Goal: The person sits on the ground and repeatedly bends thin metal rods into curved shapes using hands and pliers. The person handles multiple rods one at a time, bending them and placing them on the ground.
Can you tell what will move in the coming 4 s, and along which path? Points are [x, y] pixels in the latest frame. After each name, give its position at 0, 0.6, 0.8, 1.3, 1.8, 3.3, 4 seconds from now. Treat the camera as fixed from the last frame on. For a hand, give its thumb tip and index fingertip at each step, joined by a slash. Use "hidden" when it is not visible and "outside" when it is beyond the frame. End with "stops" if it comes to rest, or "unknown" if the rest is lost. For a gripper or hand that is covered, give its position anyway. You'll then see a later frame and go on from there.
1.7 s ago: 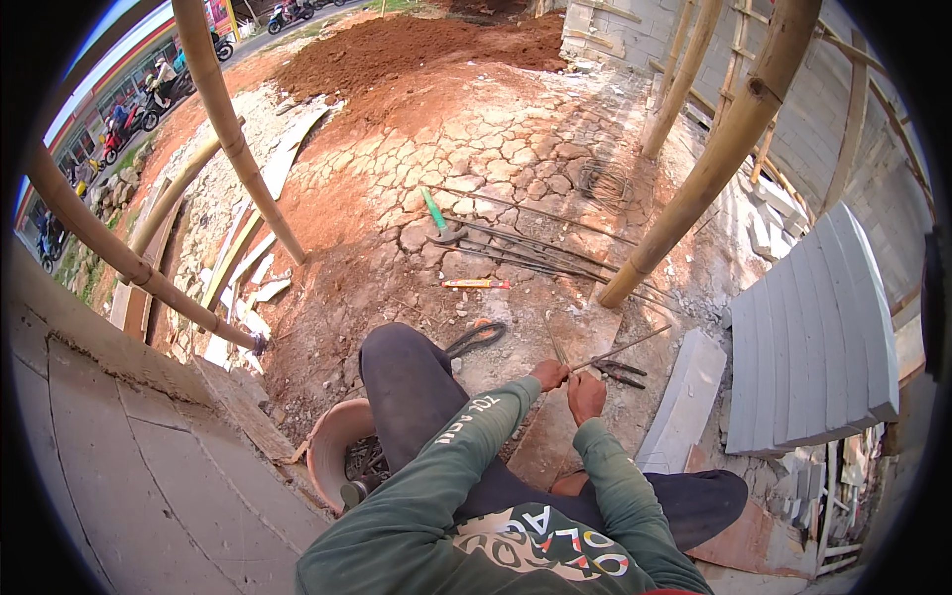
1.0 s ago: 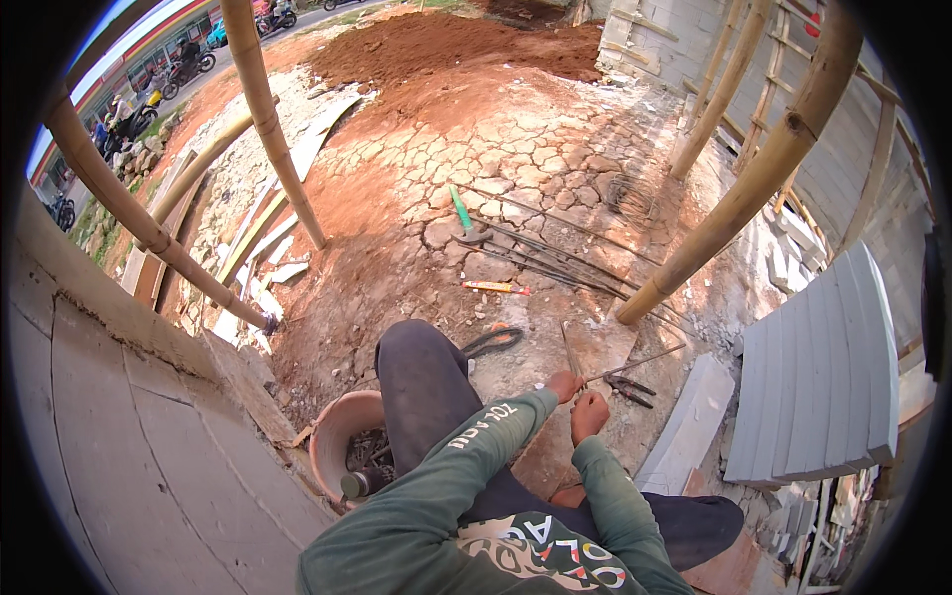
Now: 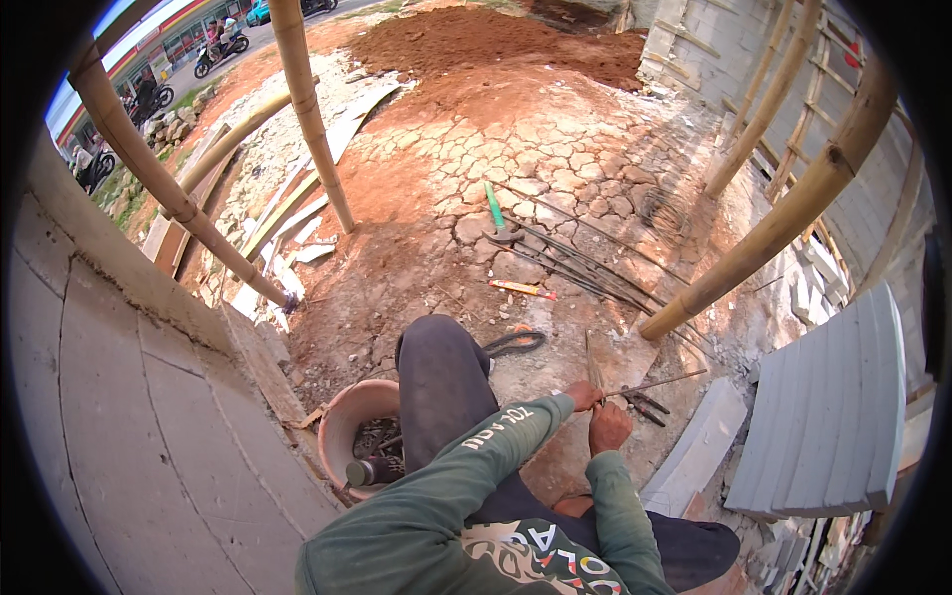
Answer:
dark metal pliers: [643, 403] [643, 403] [643, 403] [633, 403] [623, 447] [603, 430] [602, 421]
thin steel rod with wire tie: [632, 390] [619, 386] [607, 393] [605, 392] [611, 395] [609, 401] [606, 394]
left hand: [599, 399]/[594, 403] [596, 391]/[587, 402] [593, 392]/[581, 405] [589, 391]/[574, 405] [602, 392]/[586, 406] [602, 394]/[591, 402] [599, 381]/[592, 395]
right hand: [595, 405]/[605, 412] [591, 413]/[587, 419] [611, 417]/[621, 414] [629, 413]/[642, 399] [616, 460]/[626, 456] [596, 454]/[605, 450] [593, 443]/[598, 444]

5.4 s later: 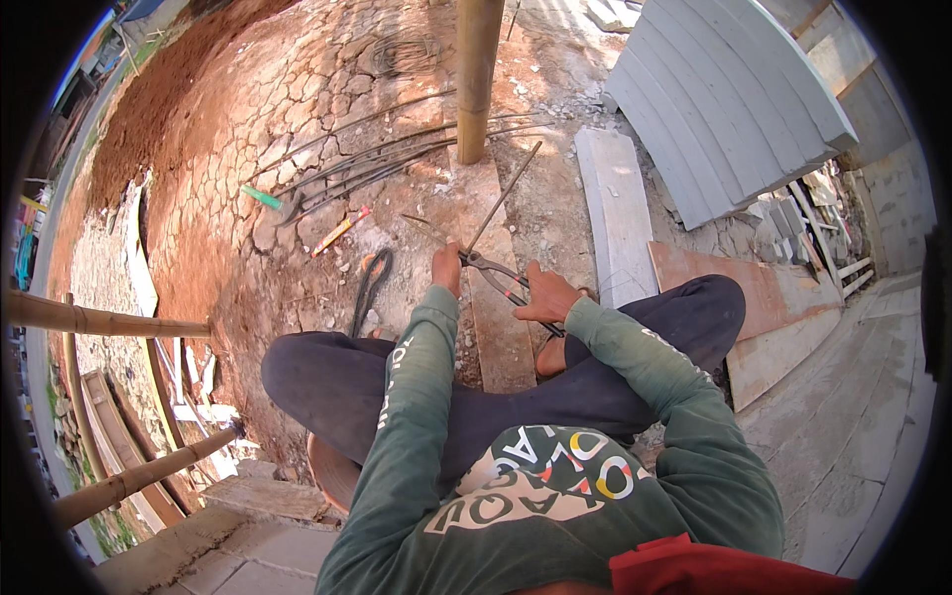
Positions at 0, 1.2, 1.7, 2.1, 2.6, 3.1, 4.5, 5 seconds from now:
rectangular bent steel stirrup: [433, 229] [446, 230] [454, 234] [455, 239] [437, 231] stops
left hand: [454, 241]/[464, 250] [475, 242]/[479, 251] [475, 241]/[475, 252] [473, 242]/[471, 254] [462, 244]/[466, 260] [455, 242]/[461, 253] [466, 244]/[468, 259] [465, 246]/[467, 261]
right hand: [521, 304]/[532, 284] [553, 294]/[557, 290] [552, 290]/[555, 283] [545, 319]/[547, 306] [546, 313]/[546, 303] [524, 315]/[535, 302] [539, 300]/[546, 275] [538, 295]/[525, 315]

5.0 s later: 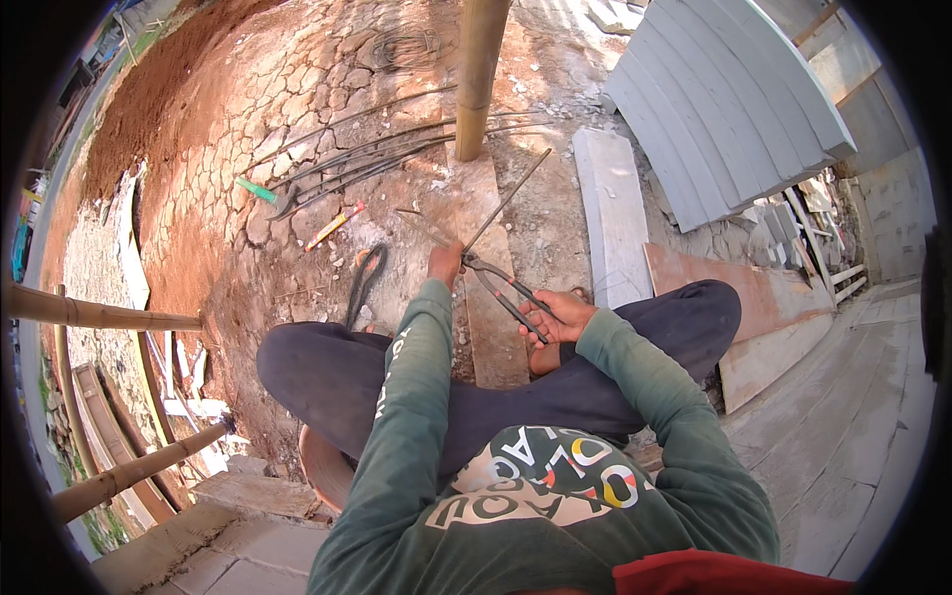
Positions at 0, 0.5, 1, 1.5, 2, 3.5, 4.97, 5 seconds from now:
dark metal pliers: [504, 289] [501, 281] [503, 288] [506, 289] [501, 296] [533, 285] stops
thin steel rod with wire tie: [472, 242] [472, 245] [470, 243] [460, 254] [452, 265] stops
long thin steel rod: [376, 143] [376, 143] [376, 143] [376, 143] [376, 143] [376, 143] [401, 121] [400, 116]
left hand: [460, 243]/[462, 258] [460, 243]/[462, 258] [457, 240]/[464, 256] [442, 248]/[433, 268] [456, 295]/[460, 299] [382, 225]/[392, 226] [404, 252]/[394, 244] [405, 253]/[395, 244]
right hand: [533, 294]/[520, 313] [525, 316]/[540, 288] [524, 299]/[527, 315] [530, 318]/[535, 313] [526, 317]/[532, 315] [430, 280]/[425, 295] [394, 126]/[398, 125] [389, 122]/[394, 121]

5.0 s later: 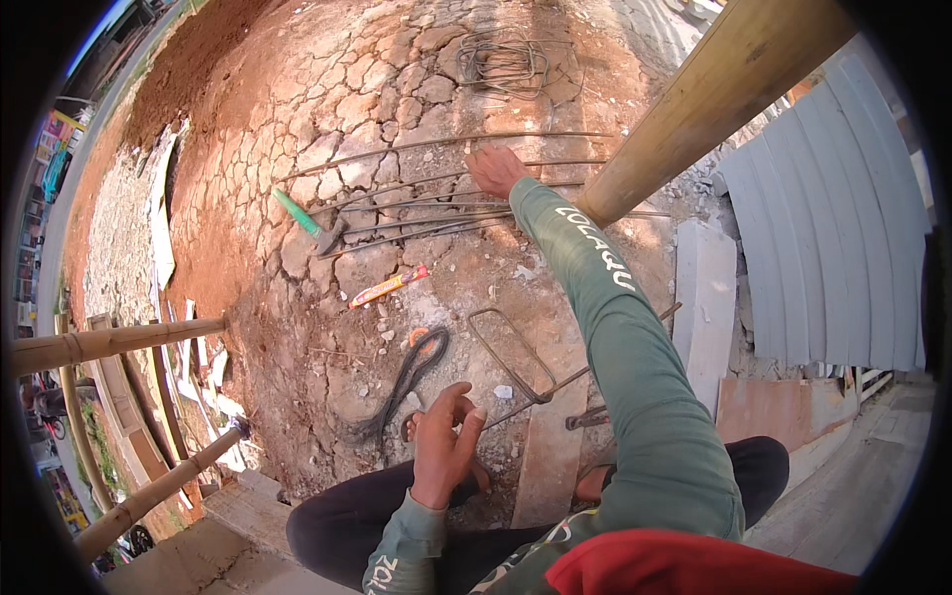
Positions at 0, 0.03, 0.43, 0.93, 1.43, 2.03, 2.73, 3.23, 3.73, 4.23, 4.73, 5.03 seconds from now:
rectangular bent steel stirrup: [510, 354] [510, 354] [510, 354] [510, 354] [510, 354] [504, 335] [564, 326] [561, 325] [565, 329] [569, 343] stops
long thin steel rod: [491, 170] [490, 166] [394, 98] [232, 413] [330, 377] [334, 388] [419, 330] [496, 312] [505, 309] [500, 329] [504, 319] [497, 330]
left hand: [483, 411]/[470, 389] [484, 413]/[470, 390] [504, 412]/[490, 387] [340, 380]/[303, 371] [260, 434]/[250, 441] [297, 423]/[292, 425] [370, 349]/[363, 335] [450, 343]/[438, 340] [462, 329]/[452, 321] [466, 324]/[464, 317] [461, 322]/[463, 313] [456, 338]/[450, 323]
right hand: [478, 169]/[484, 167] [474, 164]/[480, 163] [359, 127]/[376, 129] [259, 272]/[286, 241] [284, 485]/[338, 419] [504, 362]/[525, 353] [568, 358]/[580, 360] [560, 360]/[575, 364] [572, 351]/[582, 354] [596, 307]/[604, 299] [594, 286]/[606, 283] [597, 296]/[606, 288]

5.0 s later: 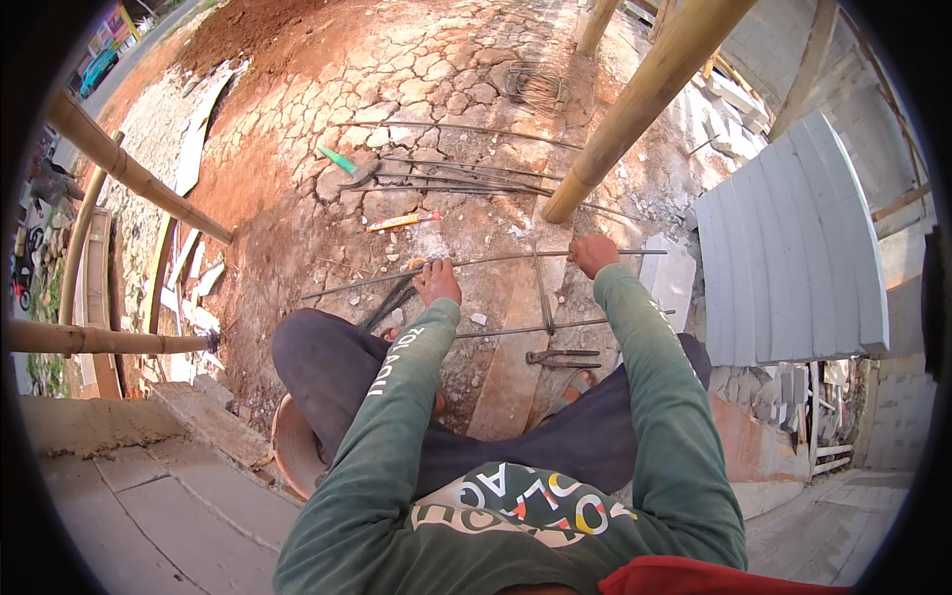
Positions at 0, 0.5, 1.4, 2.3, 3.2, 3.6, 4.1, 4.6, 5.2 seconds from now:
long thin steel rod: [488, 259] [391, 252] [307, 230] [355, 197] [356, 200] [359, 201] [347, 205] [352, 202] [322, 216]
thin piece of tie wire: hidden [599, 210] [629, 265] hidden hidden hidden hidden hidden [169, 126]
left hand: [448, 277]/[447, 264] [364, 261]/[365, 254] [344, 211]/[339, 212] [403, 193]/[401, 193] [403, 192]/[400, 193] [400, 192]/[399, 192] [398, 196]/[391, 198] [398, 194]/[391, 197] [387, 191]/[383, 192]
right hand: [569, 260]/[578, 257] [611, 221]/[615, 224] [648, 275]/[650, 274] [628, 289]/[630, 282] [622, 293]/[623, 284] [619, 291]/[622, 285] [604, 296]/[607, 290] [611, 280]/[606, 278] [231, 203]/[199, 210]

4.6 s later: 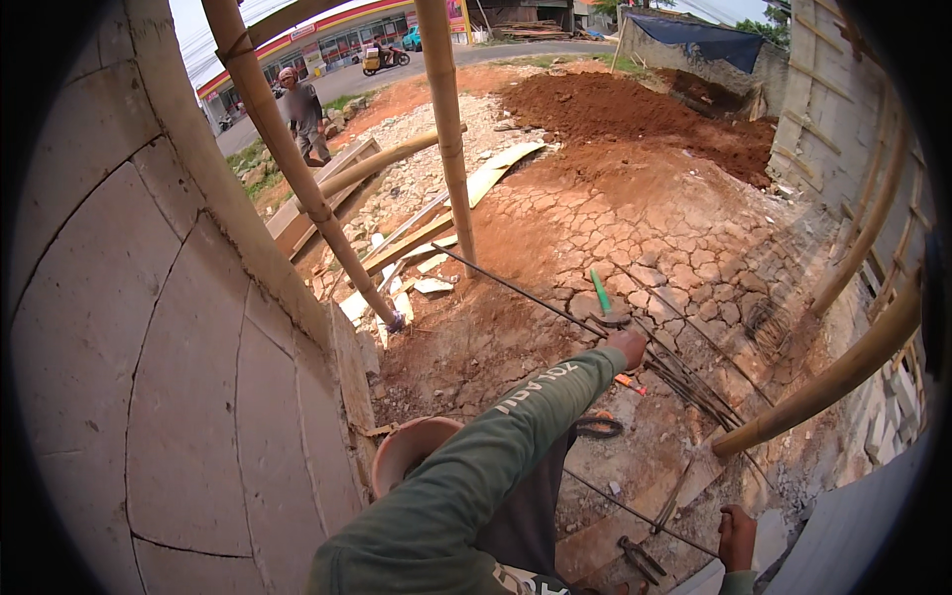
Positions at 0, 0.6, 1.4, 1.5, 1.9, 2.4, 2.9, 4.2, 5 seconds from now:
long thin steel rod: [602, 336] [576, 328] [601, 338] [600, 336] [603, 336] [611, 337] [610, 338] [667, 381] [679, 405]
thin piece of tie wire: hidden [610, 219] hidden hidden hidden [615, 563] [822, 561] hidden hidden
left hand: [636, 356]/[630, 355] [632, 348]/[628, 346] [635, 351]/[631, 346] [634, 350]/[630, 346] [635, 349]/[634, 346] [643, 351]/[641, 348] [640, 349]/[638, 344] [675, 383]/[676, 380] [699, 355]/[705, 354]
right hand: [728, 516]/[726, 513] [612, 300]/[590, 284] [598, 443]/[579, 444] [641, 474]/[628, 472] [745, 489]/[730, 481] unknown

